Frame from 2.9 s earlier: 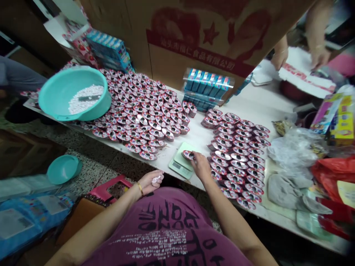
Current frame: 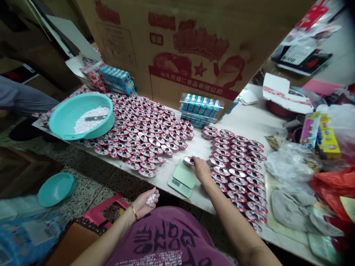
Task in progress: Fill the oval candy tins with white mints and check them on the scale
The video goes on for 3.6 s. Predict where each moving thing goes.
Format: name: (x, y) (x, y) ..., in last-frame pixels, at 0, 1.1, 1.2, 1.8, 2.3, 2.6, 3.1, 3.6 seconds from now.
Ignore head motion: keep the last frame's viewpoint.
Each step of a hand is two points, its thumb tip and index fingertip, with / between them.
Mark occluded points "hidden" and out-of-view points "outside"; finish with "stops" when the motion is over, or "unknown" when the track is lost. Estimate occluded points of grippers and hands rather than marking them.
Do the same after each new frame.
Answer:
oval pink candy tin: (189, 161) (192, 143) stops
oval pink candy tin: hidden (205, 148) (194, 159) (188, 173) (188, 173) (185, 172) (183, 150) (184, 150)
handful of white mints: (151, 199) (147, 196) (149, 194) (154, 208) (153, 209) (153, 203) (146, 202) (158, 195)
left hand: (155, 189)/(157, 193) (150, 191)/(153, 187) (153, 189)/(155, 185) (161, 205)/(165, 197) (158, 206)/(164, 198) (156, 197)/(161, 196) (150, 194)/(154, 192) (162, 190)/(165, 187)
right hand: (193, 165)/(192, 157) (204, 153)/(203, 152) (197, 163)/(197, 162) (160, 204)/(158, 203) (158, 206)/(157, 205) (183, 180)/(183, 170) (185, 153)/(186, 146) (212, 196)/(212, 190)

